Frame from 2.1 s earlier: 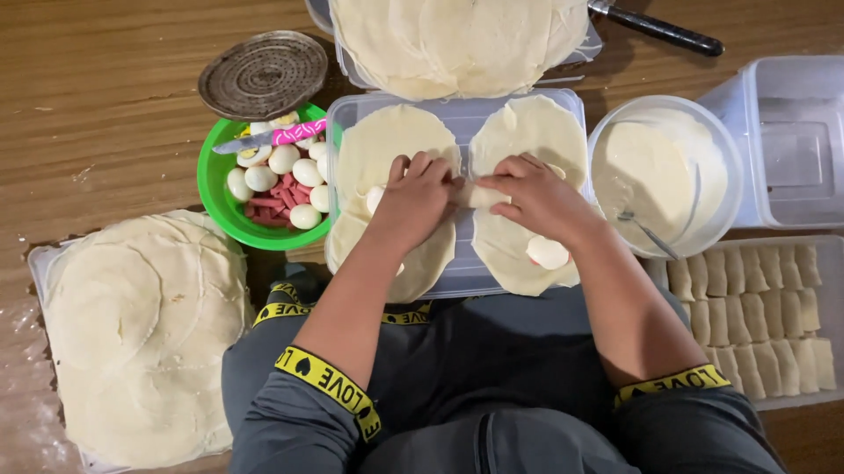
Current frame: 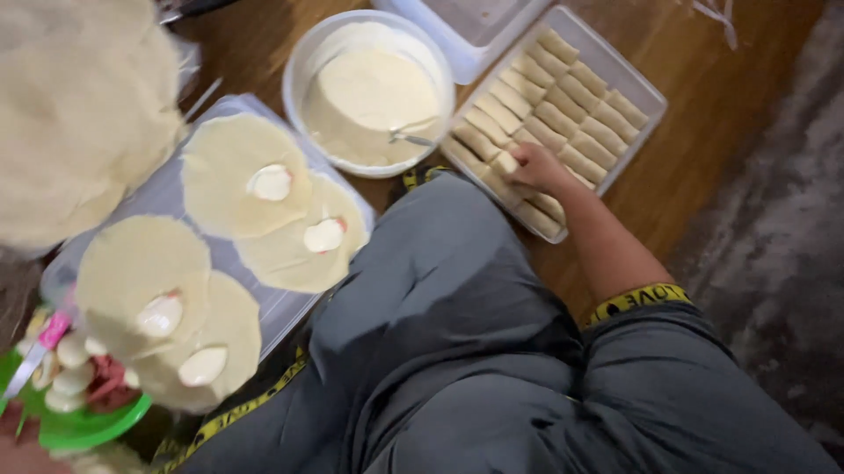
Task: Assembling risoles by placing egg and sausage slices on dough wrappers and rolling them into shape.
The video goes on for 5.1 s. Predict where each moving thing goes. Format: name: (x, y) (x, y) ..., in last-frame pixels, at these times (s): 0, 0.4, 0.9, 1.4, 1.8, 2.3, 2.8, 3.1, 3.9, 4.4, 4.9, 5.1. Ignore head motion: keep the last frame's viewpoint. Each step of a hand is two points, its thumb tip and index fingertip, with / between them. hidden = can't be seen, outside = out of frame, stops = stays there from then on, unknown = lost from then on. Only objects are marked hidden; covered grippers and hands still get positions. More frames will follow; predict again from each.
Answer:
dough wrapper with egg and sausage filling: (142, 279) (142, 279) (134, 274) (137, 268) (108, 276) (125, 266) (131, 264) (128, 263) (130, 259) (130, 247) (142, 250) (140, 246)
right hand: (512, 179)/(517, 177) (387, 145)/(380, 130) (165, 308)/(163, 302) (148, 280)/(137, 277) (102, 342)/(73, 347) (192, 276)/(158, 257) (128, 294)/(118, 295) (131, 310)/(109, 297) (118, 293)/(98, 291) (104, 270)/(78, 267) (131, 273)/(99, 263) (130, 266)/(100, 257)

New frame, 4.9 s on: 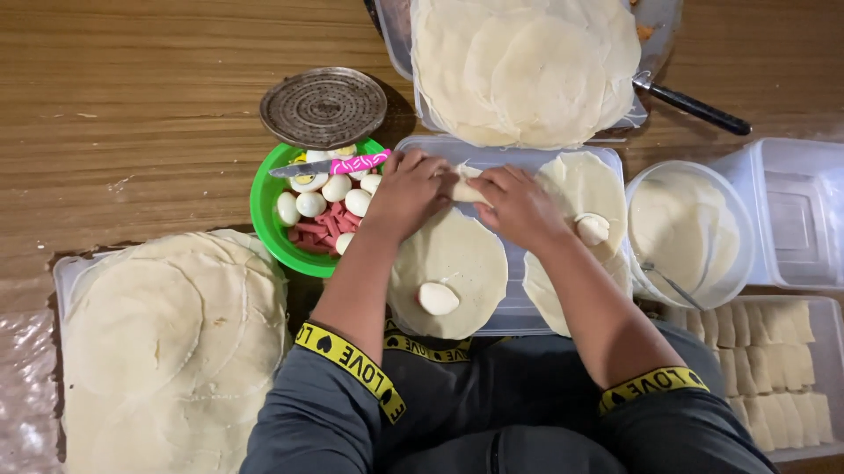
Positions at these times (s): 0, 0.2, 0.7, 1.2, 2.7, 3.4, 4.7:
dough wrapper with egg and sausage filling: (466, 187) (466, 184) (473, 164) (504, 223) (720, 409) hidden hidden
dough wrapper with egg and sausage filling: (447, 275) (447, 275) (447, 275) (447, 275) (447, 275) (447, 288) (459, 292)
left hand: (446, 202)/(442, 183) (450, 194)/(444, 179) (453, 178)/(458, 150) (449, 185)/(518, 188) (354, 288)/(360, 273) (401, 345)/(393, 329) (432, 340)/(431, 329)
right hand: (479, 204)/(476, 183) (482, 200)/(478, 178) (490, 181)/(484, 155) (518, 222)/(520, 183) (726, 424)/(725, 412) (466, 395)/(471, 374) (497, 351)/(497, 333)

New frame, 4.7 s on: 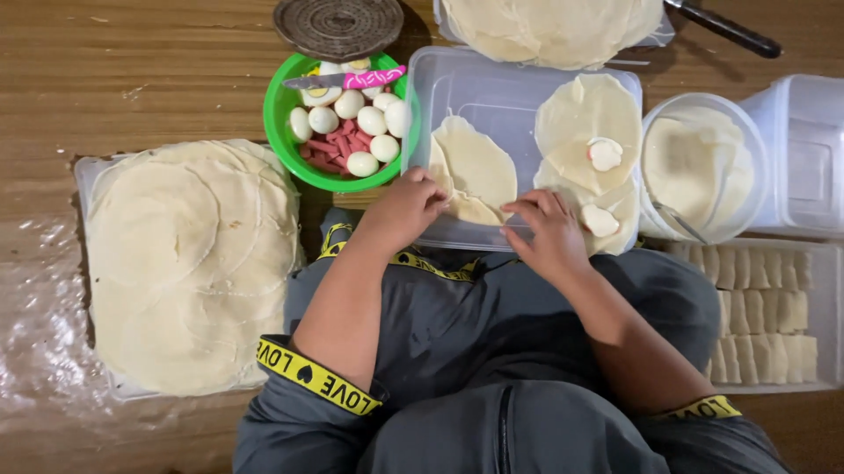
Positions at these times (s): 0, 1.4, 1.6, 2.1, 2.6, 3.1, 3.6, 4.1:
dough wrapper with egg and sausage filling: (471, 176) (462, 174) (465, 172) (466, 156) (473, 152) (489, 136) (517, 159) (594, 222)
left hand: (444, 208)/(443, 203) (443, 206)/(439, 192) (446, 188)/(441, 177) (439, 161)/(439, 155) (456, 162)/(452, 149) (472, 135)/(475, 120) (476, 113)/(537, 126) (538, 214)/(602, 189)
right hand: (505, 229)/(506, 211) (464, 217)/(466, 201) (477, 204)/(480, 189) (489, 175)/(487, 162) (491, 174)/(485, 148) (503, 149)/(502, 125) (549, 153)/(547, 103) (602, 246)/(612, 201)

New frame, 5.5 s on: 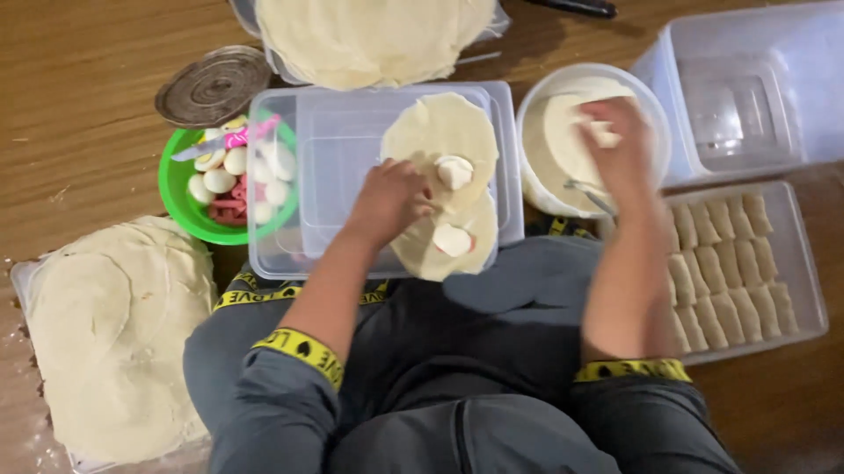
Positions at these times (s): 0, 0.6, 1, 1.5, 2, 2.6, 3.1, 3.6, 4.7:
dough wrapper with egg and sausage filling: (439, 150) (442, 146) (446, 138) (441, 141) (457, 135) (451, 138) (450, 140) (452, 135) (454, 147)
left hand: (426, 216)/(422, 201) (430, 185)/(425, 182) (417, 161)/(409, 153) (409, 197)/(402, 190) (451, 187)/(452, 170) (433, 155)/(427, 143) (451, 180)/(448, 161) (446, 147)/(433, 132) (437, 146)/(428, 142)
right hand: (582, 142)/(585, 120) (476, 200)/(482, 183) (476, 144)/(475, 141) (438, 184)/(434, 167) (499, 172)/(500, 153) (474, 154)/(474, 157) (459, 175)/(462, 152) (464, 139)/(465, 133) (468, 154)/(459, 135)

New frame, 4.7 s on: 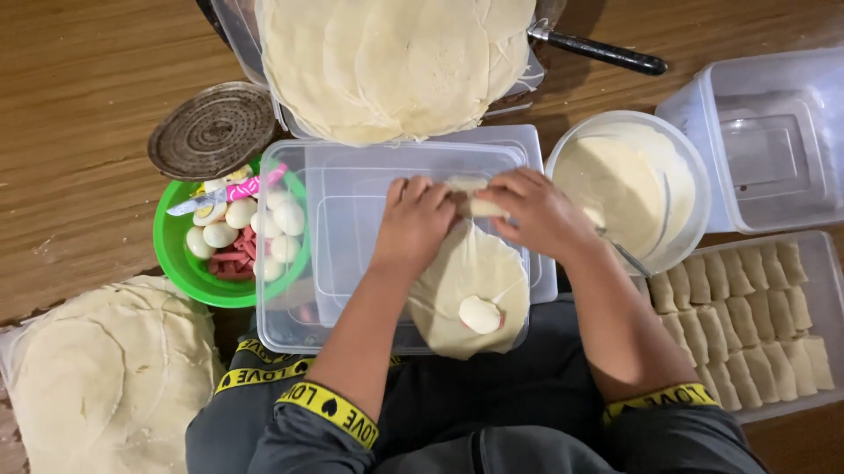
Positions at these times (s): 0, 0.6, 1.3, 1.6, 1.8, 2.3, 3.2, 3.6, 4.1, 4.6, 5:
dough wrapper with egg and sausage filling: (476, 201) (476, 225) (483, 200) (487, 192) (502, 214) (556, 303) (724, 284) hidden hidden hidden hidden
dough wrapper with egg and sausage filling: (470, 292) (470, 292) (470, 292) (470, 292) (470, 292) (470, 292) (466, 275) (463, 278) (444, 277) (440, 275) (464, 268)
left hand: (461, 207)/(451, 203) (454, 244)/(455, 224) (459, 204)/(456, 191) (462, 211)/(468, 180) (485, 220)/(503, 204) (476, 250)/(571, 260) (447, 350)/(452, 323) (454, 321)/(446, 319) (436, 301)/(425, 300) (407, 312)/(409, 314) (486, 341)/(485, 304)
right hand: (494, 215)/(485, 196) (488, 174)/(472, 159) (500, 200)/(500, 192) (504, 207)/(502, 179) (507, 211)/(511, 185) (578, 346)/(570, 286) (704, 292)/(709, 279) (502, 335)/(507, 319) (456, 330)/(453, 315) (472, 322)/(453, 303) (508, 305)/(507, 302)

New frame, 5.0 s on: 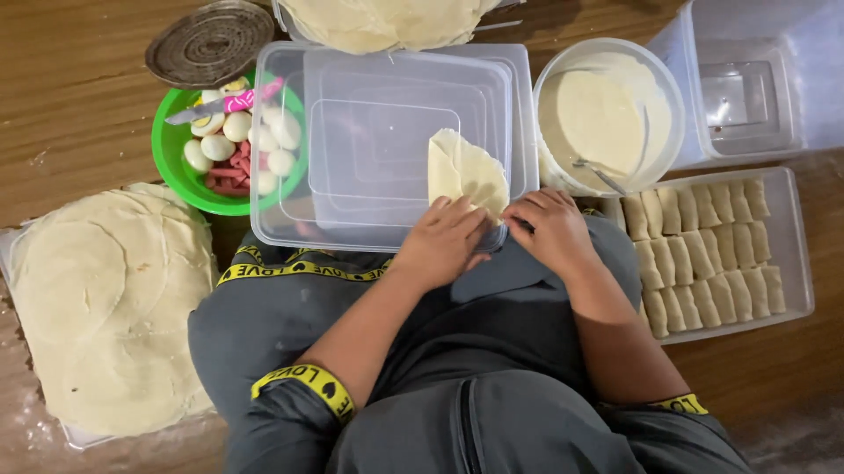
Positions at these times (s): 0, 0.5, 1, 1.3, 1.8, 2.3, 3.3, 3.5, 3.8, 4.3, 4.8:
dough wrapper with egg and sausage filling: (467, 180) (461, 180) (461, 180) (460, 188) (460, 182) (463, 175) (480, 163) (477, 161) (480, 154) (495, 139) (495, 129)
left hand: (485, 254)/(486, 217) (450, 236)/(456, 205) (449, 240)/(454, 210) (461, 246)/(463, 208) (469, 247)/(473, 211) (452, 209)/(447, 196) (457, 185)/(459, 159) (456, 179)/(455, 158) (462, 155)/(453, 144) (479, 161)/(491, 126) (438, 113)/(494, 110)
right hand: (508, 220)/(507, 216) (477, 214)/(476, 211) (470, 226)/(468, 210) (488, 197)/(484, 180) (486, 177)/(489, 172) (480, 212)/(483, 200) (484, 182)/(483, 154) (485, 178)/(486, 156) (502, 156)/(503, 146) (505, 146)/(508, 121) (492, 171)/(503, 102)

